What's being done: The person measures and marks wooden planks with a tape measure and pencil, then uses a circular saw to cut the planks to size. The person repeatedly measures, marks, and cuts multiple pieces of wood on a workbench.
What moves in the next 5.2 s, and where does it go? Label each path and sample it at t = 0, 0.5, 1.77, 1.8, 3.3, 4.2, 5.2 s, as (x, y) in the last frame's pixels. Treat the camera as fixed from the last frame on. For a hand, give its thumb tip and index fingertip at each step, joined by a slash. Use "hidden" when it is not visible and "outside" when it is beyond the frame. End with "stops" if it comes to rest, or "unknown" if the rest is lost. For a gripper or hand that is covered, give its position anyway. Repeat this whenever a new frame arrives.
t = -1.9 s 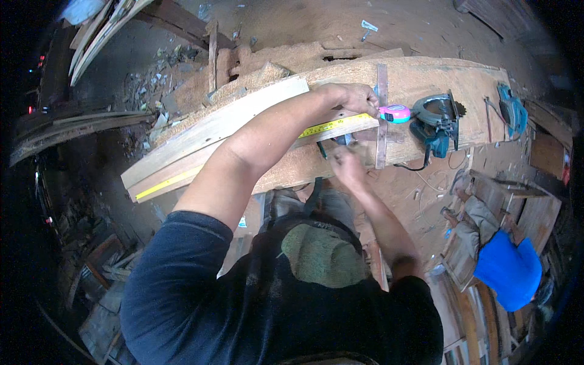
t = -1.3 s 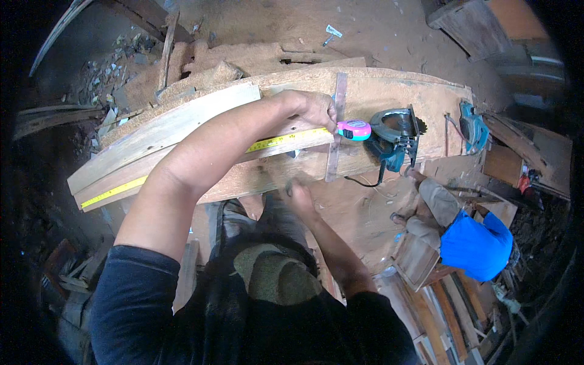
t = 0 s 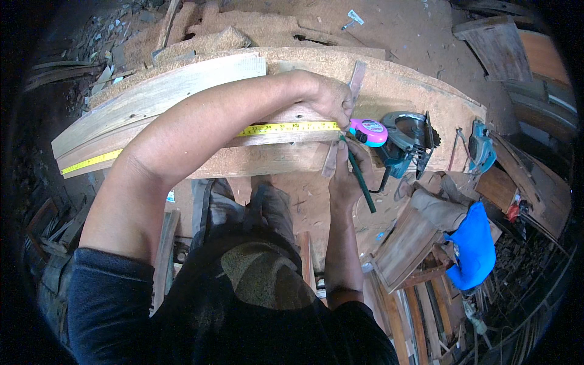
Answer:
pink tape measure: (369, 132) (369, 132) (369, 131) (369, 131) (197, 183) (195, 163) (195, 163)
green carpenter pencil: (359, 175) (359, 175) (363, 179) (367, 184) hidden (342, 243) (333, 158)
metal try square with red label: hidden hidden hidden hidden (314, 110) (353, 192) (320, 99)
long pinkish wooden plank: (208, 139) (208, 139) (208, 139) (208, 139) (208, 139) (193, 133) (192, 121)
left hand: (344, 133)/(340, 125) (345, 134)/(340, 125) (345, 133)/(336, 126) (345, 133)/(336, 126) (198, 192)/(197, 163) (270, 138)/(283, 109) (284, 168)/(318, 132)
right hand: (342, 146)/(347, 142) (342, 146)/(348, 143) (346, 149)/(348, 146) (352, 153)/(352, 149) (279, 130)/(293, 138) (333, 226)/(332, 225) (314, 151)/(314, 149)

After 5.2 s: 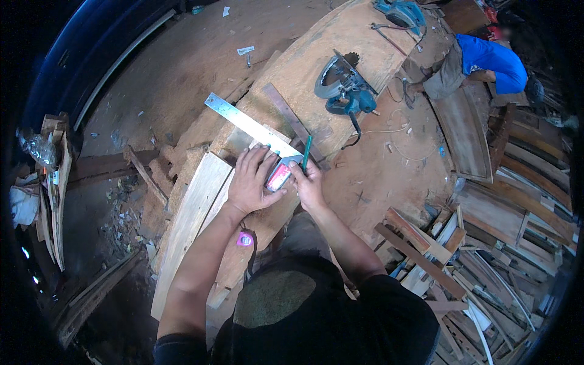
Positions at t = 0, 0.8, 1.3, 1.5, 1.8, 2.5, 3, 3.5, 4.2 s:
green carpenter pencil: (307, 153) (306, 151) (307, 152) (331, 156) (305, 115) (284, 107) (328, 127) (305, 161) (318, 105)
metal try square with red label: (260, 135) (258, 132) (258, 131) (259, 130) (259, 127) (263, 123) (262, 123) (255, 126) (303, 86)
left hand: (282, 191)/(273, 154) (281, 189)/(280, 153) (281, 189)/(280, 152) (283, 187)/(281, 152) (283, 187)/(281, 150) (287, 186)/(282, 149) (286, 186)/(284, 151) (282, 185)/(279, 150) (271, 176)/(273, 147)
right hand: (292, 163)/(290, 162) (291, 161)/(290, 160) (295, 160)/(293, 160) (322, 150)/(317, 152) (295, 116)/(291, 121) (279, 116)/(288, 120) (313, 132)/(314, 136) (288, 155)/(290, 158) (313, 108)/(318, 107)

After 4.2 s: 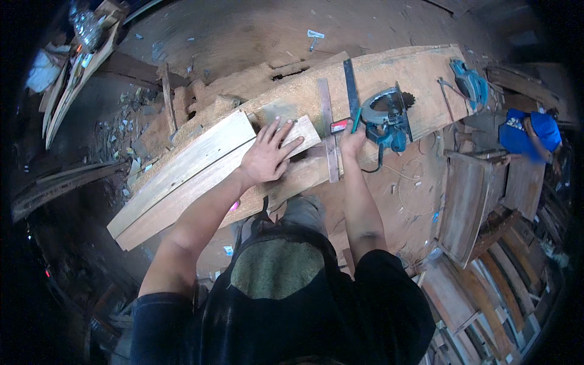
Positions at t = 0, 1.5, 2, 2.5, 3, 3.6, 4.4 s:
green carpenter pencil: (356, 121) (359, 138) stops
metal try square with red label: (351, 97) (341, 91) stops
wooden T-shaped saw guide: (328, 130) (333, 152) (260, 151) (260, 147) (262, 143) (264, 144) (261, 135)
teal circular saw: (387, 120) (387, 120) (387, 120) (387, 120) (387, 120) (405, 155) (321, 193)
long pinkish wooden plank: (216, 178) (212, 169) (205, 176) (206, 180) (207, 187) stops
left hand: (285, 162)/(301, 138) (259, 171)/(248, 138) (264, 184)/(252, 144) (261, 189)/(251, 145) (265, 189)/(254, 148) (266, 188)/(253, 144) (268, 187)/(259, 143)
right hand: (350, 121)/(355, 123) (329, 208)/(343, 192) (284, 198)/(290, 180) (298, 175)/(312, 157) (366, 136)/(368, 132) (422, 152)/(418, 149) (330, 225)/(334, 212)

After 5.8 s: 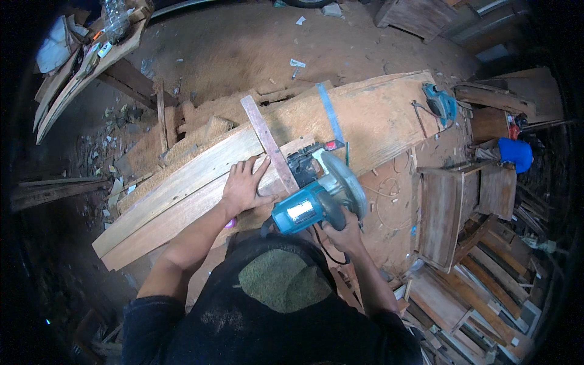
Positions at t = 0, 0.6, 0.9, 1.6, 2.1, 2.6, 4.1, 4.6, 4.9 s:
wooden T-shaped saw guide: (273, 151) (270, 145) (275, 149) (277, 152) (277, 155) (278, 156) (275, 151) (273, 154) (272, 164)
teal circular saw: (321, 193) (316, 184) (313, 180) (311, 174) (309, 173) (306, 169) (299, 152) (299, 151) (294, 148)
right hand: (324, 223)/(326, 214) (319, 212)/(322, 202) (321, 208)/(322, 198) (321, 202)/(320, 196) (318, 199)/(319, 191) (315, 195)/(315, 188) (304, 175)/(304, 167) (296, 170)/(296, 160) (288, 167)/(291, 157)

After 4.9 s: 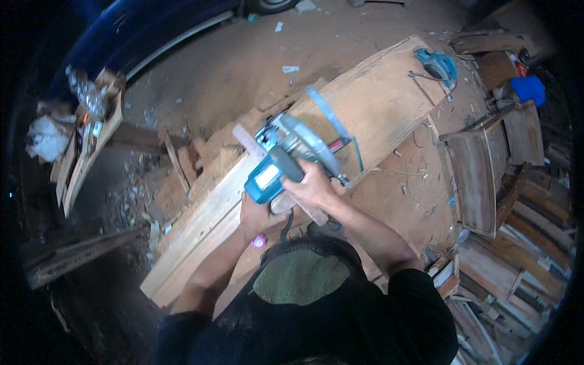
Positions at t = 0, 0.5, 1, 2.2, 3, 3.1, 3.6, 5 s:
wooden T-shaped saw guide: (278, 178) (279, 174) (272, 179) (280, 173) (345, 146) (351, 146) (310, 171) (310, 171)
teal circular saw: (287, 160) (368, 138) (375, 115) stops
long pinkish wooden plank: (222, 233) (222, 233) (222, 233) (232, 223) (226, 231) (228, 231) (222, 237) (181, 235)
left hand: (287, 215)/(278, 182) (288, 214)/(269, 177) (285, 213)/(267, 179) (287, 212)/(270, 176) (253, 229)/(223, 203) (247, 234)/(217, 209) (209, 269)/(188, 252) (147, 287)/(146, 287)
right hand: (285, 179)/(288, 168) (372, 143)/(372, 135) (357, 133)/(358, 133) (325, 190)/(322, 185) (361, 194)/(360, 191) (367, 193)/(367, 190) (321, 148)/(327, 145) (267, 144)/(278, 139)

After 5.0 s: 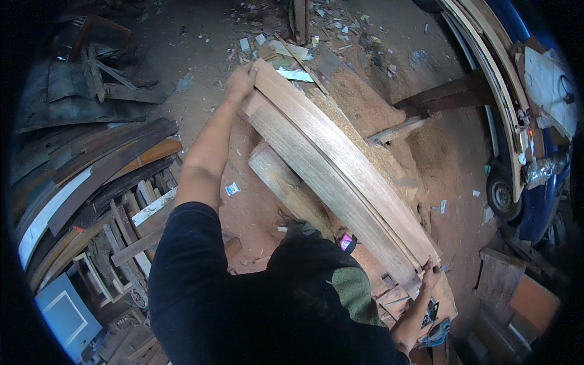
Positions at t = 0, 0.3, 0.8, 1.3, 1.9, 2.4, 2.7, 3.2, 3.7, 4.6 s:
long pinkish wooden plank: (356, 155) (350, 160) (355, 177) (353, 170) (353, 170) (353, 170) (353, 170) (353, 170) (356, 179) (385, 198)
greyish wooden plank: (333, 187) (333, 187) (333, 187) (331, 197) (329, 181) (320, 188) (320, 189) (320, 189) (328, 191) (328, 191)
left hand: (256, 68)/(252, 62) (246, 66)/(240, 61) (249, 62)/(244, 63) (251, 114)/(248, 106) (237, 85)/(234, 81) (231, 81)/(225, 77) (231, 77)/(227, 77) (224, 64)/(224, 67) (255, 59)/(248, 57) (390, 229)/(405, 212)
right hand: (430, 258)/(429, 260) (425, 257)/(425, 262) (429, 257)/(424, 259) (423, 286)/(425, 289) (414, 276)/(413, 275) (410, 277)/(410, 275) (409, 272)/(408, 271) (424, 275)/(423, 273) (425, 264)/(425, 267) (401, 271)/(404, 273)

